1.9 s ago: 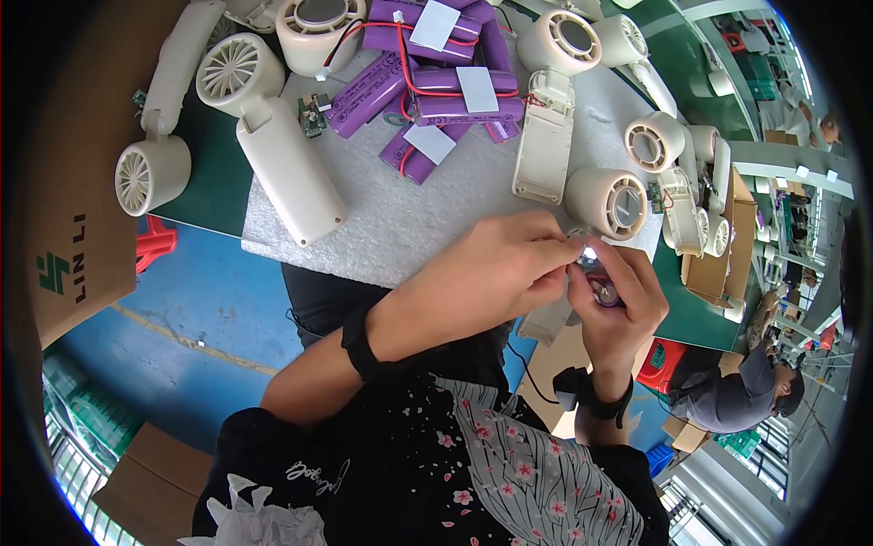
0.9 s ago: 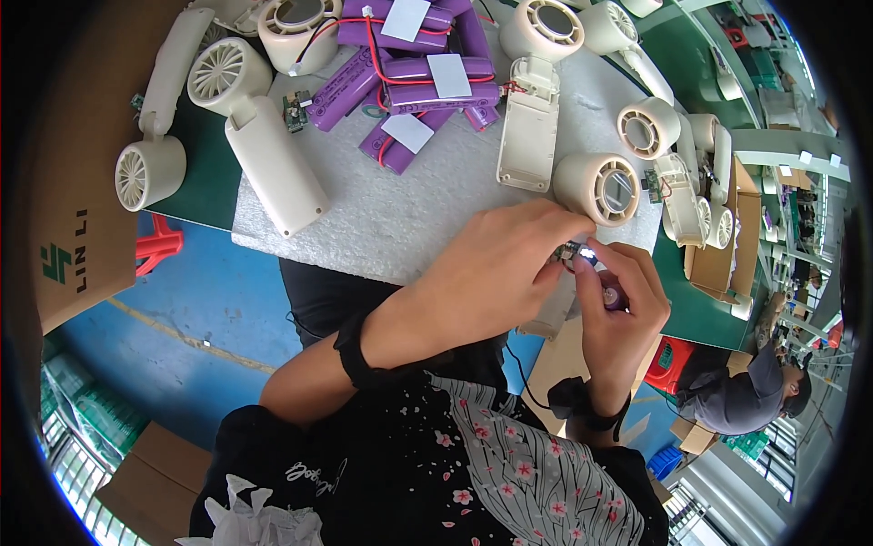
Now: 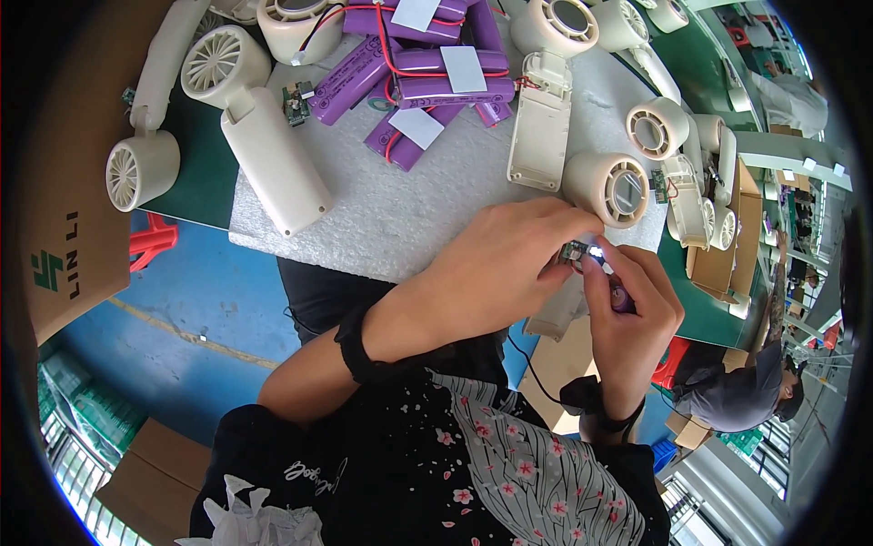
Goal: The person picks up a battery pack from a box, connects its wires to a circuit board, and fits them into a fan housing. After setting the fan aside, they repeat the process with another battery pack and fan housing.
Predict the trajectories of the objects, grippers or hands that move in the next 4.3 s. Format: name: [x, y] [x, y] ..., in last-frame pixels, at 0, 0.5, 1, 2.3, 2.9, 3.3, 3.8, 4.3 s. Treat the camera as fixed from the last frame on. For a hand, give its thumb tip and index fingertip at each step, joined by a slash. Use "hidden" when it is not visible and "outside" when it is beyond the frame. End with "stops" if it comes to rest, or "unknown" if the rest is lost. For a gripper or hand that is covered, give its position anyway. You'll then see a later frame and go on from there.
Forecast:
cream handheld fan housing: [597, 199] [597, 199] [597, 199] [597, 199] [592, 216] [596, 214] stops
purple battery pack: [621, 295] [623, 295] [624, 299] [621, 298] [632, 290] [614, 307] [598, 278] [601, 275]
left hand: [565, 267]/[596, 228] [567, 270]/[598, 227] [572, 276]/[598, 231] [574, 272]/[599, 234] [569, 267]/[595, 252] [564, 268]/[594, 250] [564, 262]/[599, 249] [560, 257]/[595, 243]
right hand: [593, 267]/[603, 241] [594, 267]/[606, 241] [594, 270]/[606, 246] [594, 269]/[603, 239] [598, 270]/[614, 261] [600, 321]/[608, 293] [610, 302]/[619, 281] [612, 295]/[614, 282]

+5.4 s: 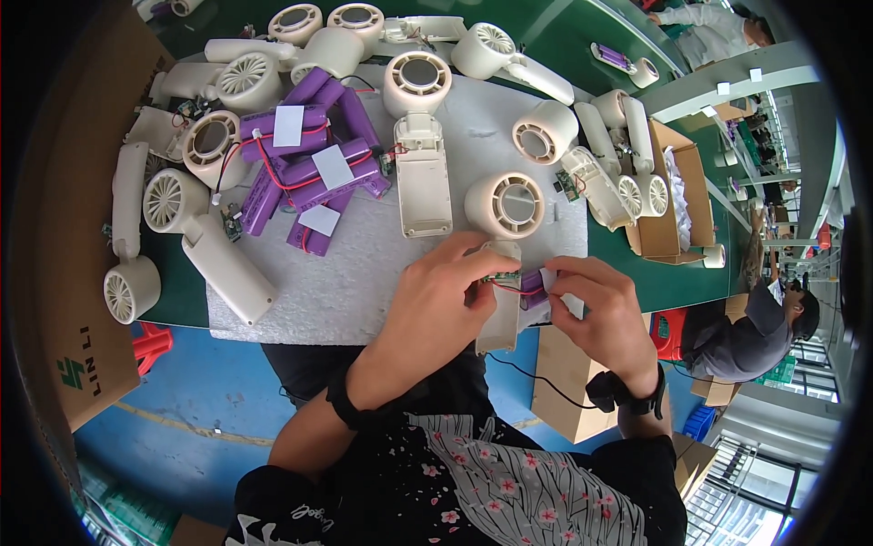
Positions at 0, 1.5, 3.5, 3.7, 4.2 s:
purple battery pack: [535, 288] [544, 292] [521, 326] stops
right hand: [560, 298]/[558, 287] [541, 317]/[532, 268] [510, 358]/[512, 298] [508, 365]/[515, 308] [516, 363]/[514, 316]

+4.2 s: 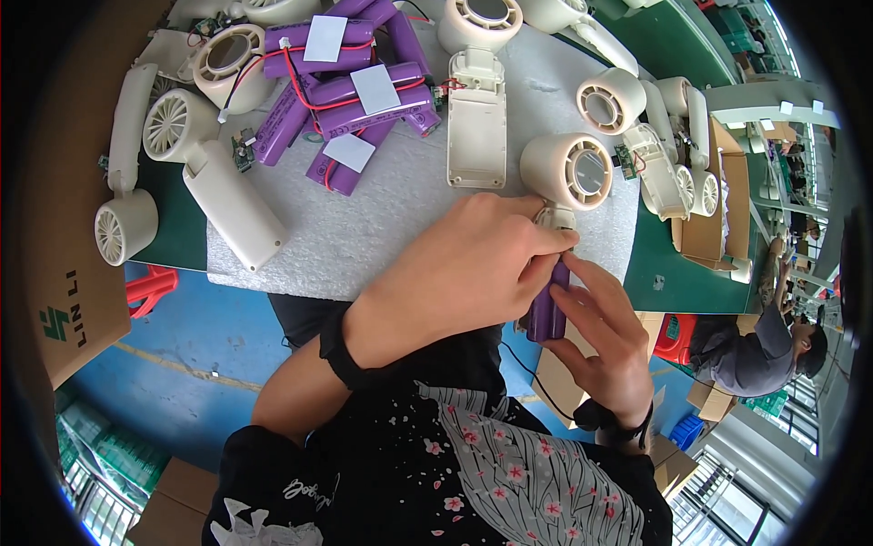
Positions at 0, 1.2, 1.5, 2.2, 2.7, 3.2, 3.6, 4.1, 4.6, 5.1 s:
cream handheld fan housing: [559, 205] [564, 210] [566, 209] [554, 213] [670, 117] [636, 7] stops
purple battery pack: [548, 306] [552, 315] [545, 310] [527, 291] [610, 130] [643, 34] stops
cream handheld fan housing: hidden hidden hidden hidden hidden hidden [676, 62] [734, 69] [567, 181] [557, 186]
purple battery pack: [368, 97] [368, 97] [368, 97] [368, 97] [368, 97] [368, 97] [368, 97] [368, 97] [377, 101] [624, 254]
left hand: [543, 256]/[569, 235] [537, 309]/[570, 246] [535, 304]/[572, 243] [538, 301]/[571, 238] [574, 330]/[601, 289] [551, 329]/[566, 311] [555, 333]/[571, 319] [528, 282]/[555, 261] [350, 144]/[373, 81] [573, 283]/[640, 262]
right hand: [543, 344]/[552, 294] [539, 336]/[581, 300] [539, 329]/[569, 267] [522, 342]/[553, 267] [698, 177]/[684, 132] [641, 5]/[638, 6] [699, 68]/[707, 66] [787, 65]/[760, 25] [591, 157]/[584, 113] [580, 282]/[600, 217]

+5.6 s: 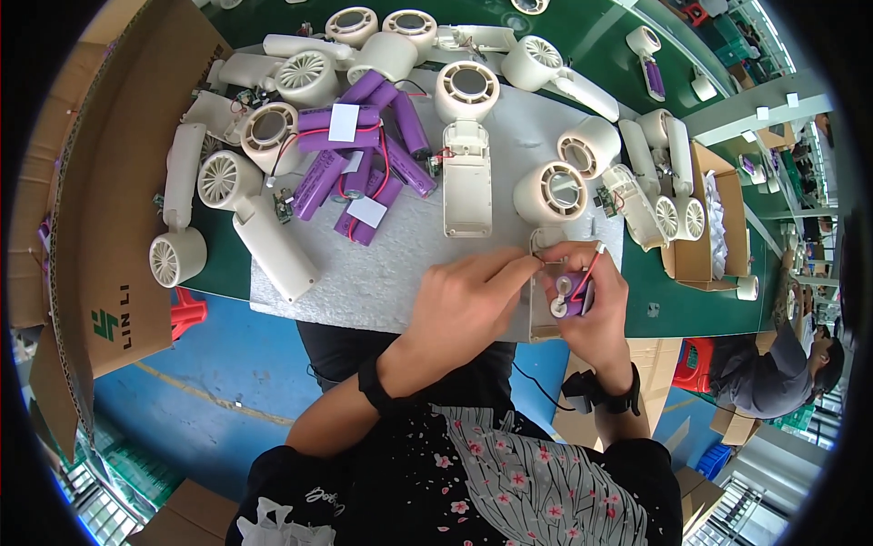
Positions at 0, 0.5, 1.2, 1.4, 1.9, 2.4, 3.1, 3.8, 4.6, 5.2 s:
cream handheld fan housing: [548, 221] [548, 221] [548, 221] [548, 221] [548, 221] [548, 221] [548, 221] [548, 221] [543, 253] [545, 250]
purple battery pack: [572, 295] [560, 296] [559, 296] [553, 305] [551, 327] [563, 304] [559, 306] [564, 294] [587, 330] [580, 328]
left hand: [510, 278]/[525, 264] [512, 288]/[535, 264] [503, 295]/[529, 278] [506, 304]/[532, 276] [511, 297]/[533, 237] [507, 300]/[524, 255] [505, 296]/[534, 253] [520, 289]/[538, 258] [527, 298]/[550, 281] [536, 300]/[554, 279]
right hand: [549, 280]/[562, 262] [535, 288]/[551, 271] [539, 289]/[555, 275] [527, 302]/[543, 285] [540, 292]/[535, 267] [540, 295]/[548, 280] [536, 293]/[543, 274] [542, 287]/[555, 271] [606, 299]/[588, 310] [551, 312]/[551, 302]

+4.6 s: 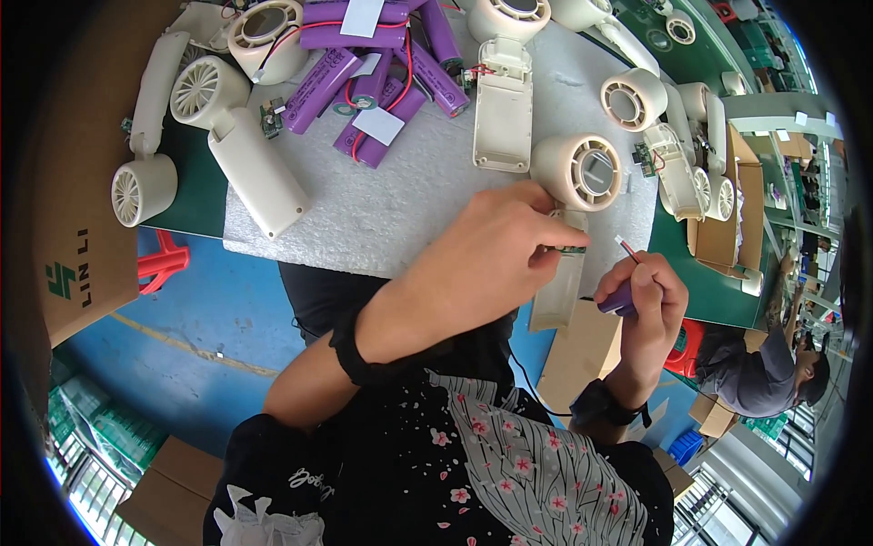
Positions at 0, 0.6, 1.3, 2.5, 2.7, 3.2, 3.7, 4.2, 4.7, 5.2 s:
purple battery pack: [621, 298] [610, 293] [604, 296] [611, 291] [612, 280] [611, 263] [617, 271] [606, 277] stops
right hand: [643, 265]/[618, 275] [576, 272]/[577, 261] [567, 279]/[565, 272] [579, 267]/[590, 248] [580, 258]/[595, 229] [578, 260]/[589, 225] [572, 278]/[605, 225] [619, 297]/[630, 283] stops

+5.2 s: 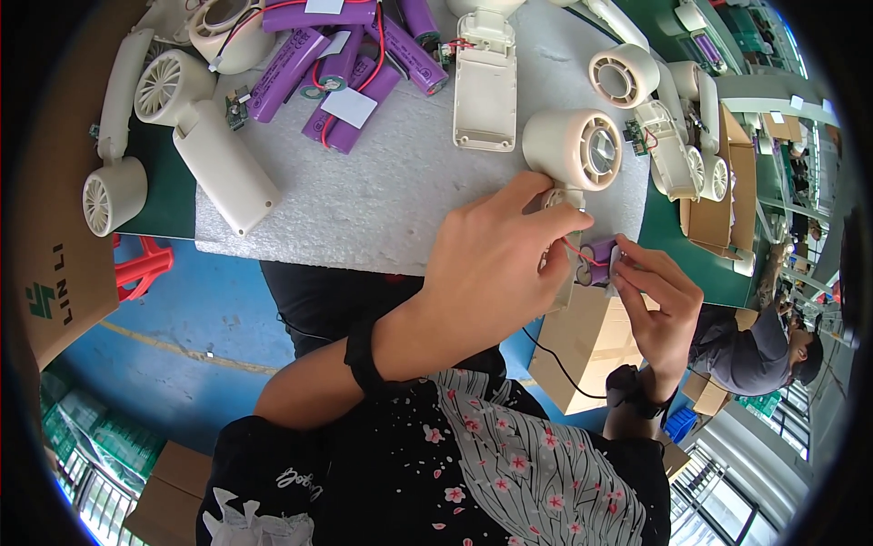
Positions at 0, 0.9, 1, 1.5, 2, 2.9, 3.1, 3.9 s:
purple battery pack: [597, 262] [603, 261] [603, 261] [607, 295] [607, 317] [559, 289] stops
left hand: [549, 244]/[576, 220] [543, 248]/[572, 225] [539, 244]/[568, 221] [548, 250]/[571, 220] [544, 252]/[570, 220] [535, 251]/[573, 222] [535, 250]/[576, 221] [553, 266]/[576, 231]
right hand: [615, 282]/[621, 264] [736, 230]/[742, 219] [717, 237]/[732, 215] [590, 319]/[590, 259] [597, 383]/[592, 262] [556, 336]/[565, 272] [560, 337]/[568, 280] [560, 328]/[568, 291]

